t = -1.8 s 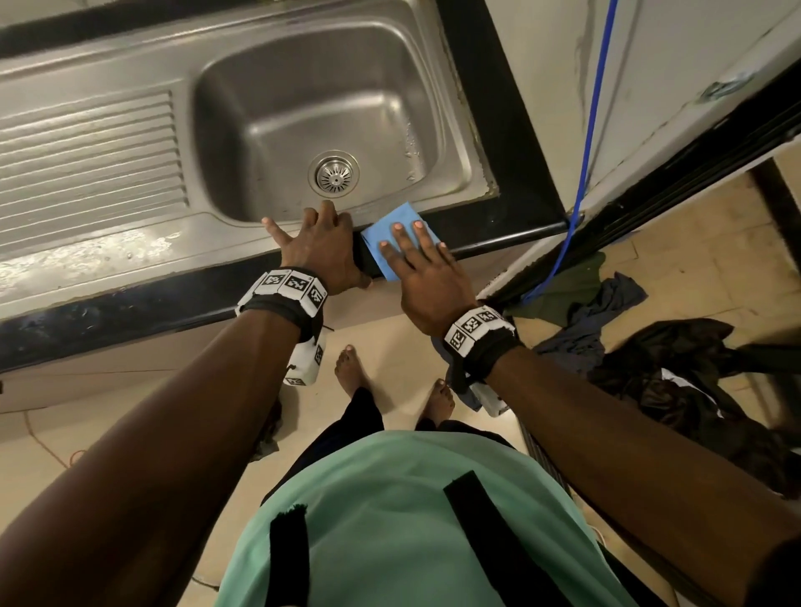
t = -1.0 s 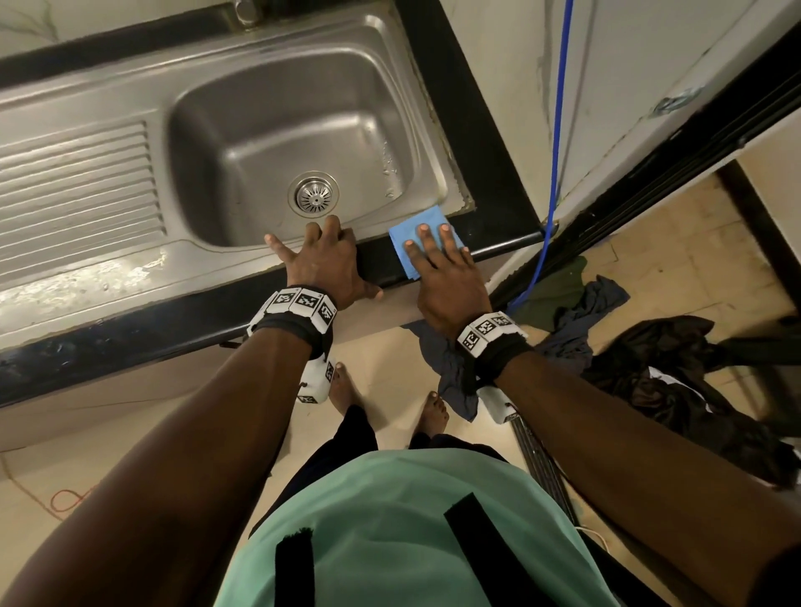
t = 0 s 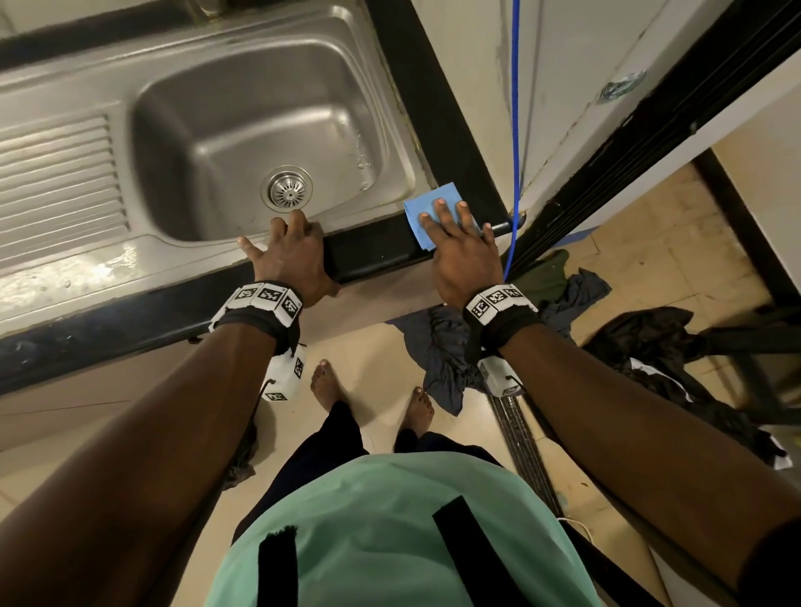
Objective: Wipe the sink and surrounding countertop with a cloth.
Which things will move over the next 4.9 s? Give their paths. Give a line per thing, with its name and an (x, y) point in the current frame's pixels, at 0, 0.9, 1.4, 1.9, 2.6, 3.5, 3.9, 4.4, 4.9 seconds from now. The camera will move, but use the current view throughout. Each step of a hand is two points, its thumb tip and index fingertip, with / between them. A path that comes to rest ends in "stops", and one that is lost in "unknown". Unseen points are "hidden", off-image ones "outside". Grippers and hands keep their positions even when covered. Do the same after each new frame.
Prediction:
blue cleaning cloth: (436, 215) (329, 210) (386, 193) (379, 142) (396, 185) (374, 233) (275, 225) (184, 230) (223, 242)
left hand: (341, 295)/(316, 241) (343, 296)/(312, 234) (340, 295)/(308, 246) (342, 292)/(310, 241) (341, 295)/(309, 248) (346, 293)/(311, 243) (238, 244)/(225, 225) (107, 226)/(112, 225) (131, 238)/(118, 209)
right hand: (439, 259)/(427, 215) (329, 240)/(315, 220) (393, 227)/(389, 197) (386, 176)/(382, 151) (411, 218)/(393, 189) (387, 276)/(366, 235) (297, 242)/(278, 224) (190, 231)/(203, 237) (228, 235)/(230, 249)

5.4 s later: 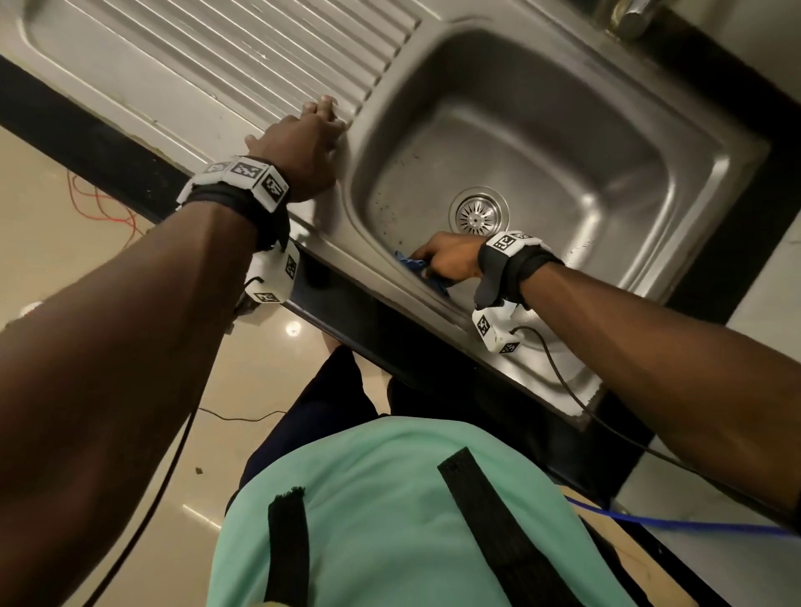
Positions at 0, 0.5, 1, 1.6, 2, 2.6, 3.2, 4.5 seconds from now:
blue cleaning cloth: (419, 268) (422, 267) (463, 296) (469, 300) (489, 306) (506, 321) (539, 324) (592, 278)
left hand: (323, 167)/(341, 133) (325, 175)/(334, 132) (330, 175)/(331, 119) (323, 176)/(338, 131) (323, 177)/(332, 138) (329, 177)/(332, 132) (342, 165)/(331, 134) (338, 189)/(326, 143)
right hand: (431, 272)/(416, 276) (426, 266)/(429, 277) (472, 298)/(486, 297) (496, 310)/(500, 308) (507, 321)/(519, 312) (533, 322)/(534, 322) (550, 318)/(544, 312) (601, 285)/(611, 269)

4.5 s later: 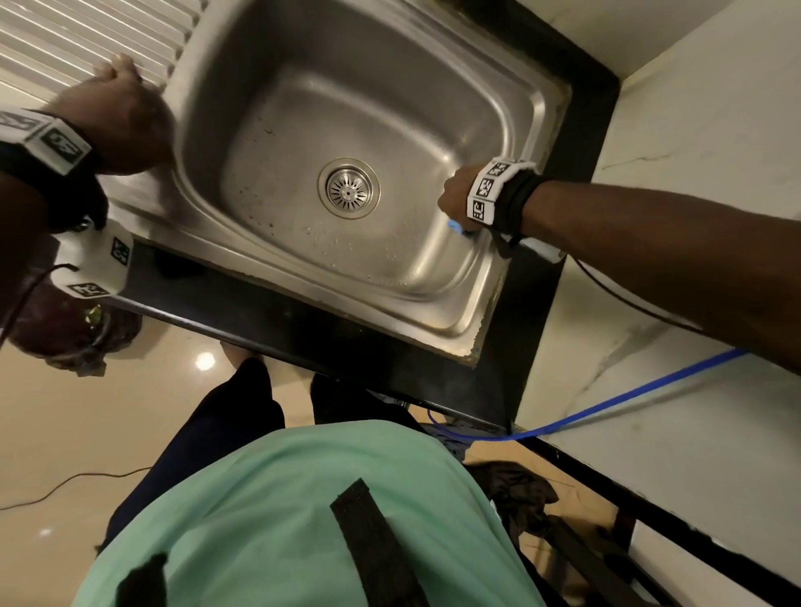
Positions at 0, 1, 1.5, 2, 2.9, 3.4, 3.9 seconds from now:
blue cleaning cloth: (457, 225) (300, 247) (200, 144) (230, 57) (248, 95) (241, 215) (218, 175)
left hand: (169, 166)/(143, 115) (169, 160)/(144, 92) (168, 101)/(155, 63) (171, 71)/outside (168, 70)/(211, 17) stops
right hand: (465, 230)/(471, 214) (300, 240)/(313, 249) (186, 143)/(188, 158) (215, 64)/(209, 64) (244, 118)/(243, 111) (244, 195)/(250, 212) (220, 156)/(215, 151)

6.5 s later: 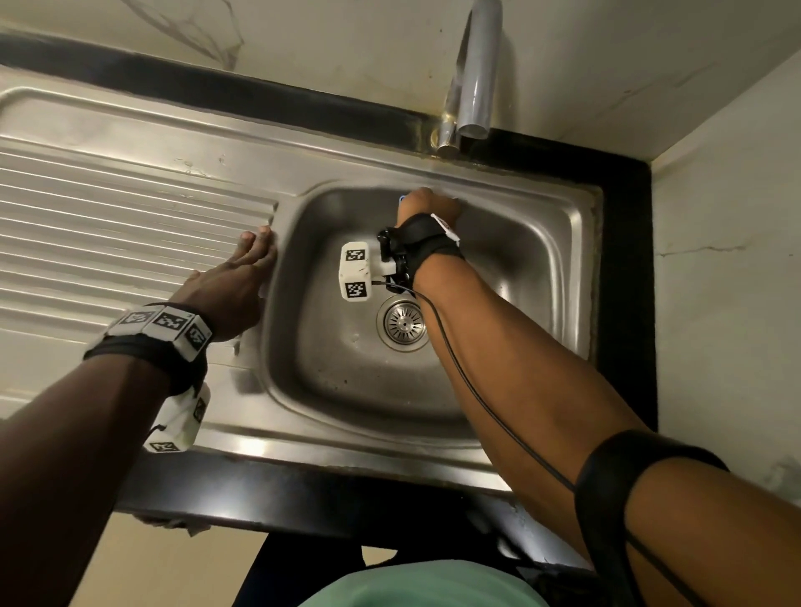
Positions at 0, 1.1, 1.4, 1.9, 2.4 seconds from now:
blue cleaning cloth: (404, 199) (296, 249) (338, 287) (441, 329) (620, 417)
left hand: (246, 300)/(274, 242) (249, 302)/(275, 245) (282, 311)/(290, 256) (404, 355)/(411, 298) (581, 437)/(593, 379)
right hand: (413, 197)/(401, 200) (304, 246)/(301, 264) (350, 315)/(338, 299) (460, 373)/(441, 327) (625, 460)/(625, 411)

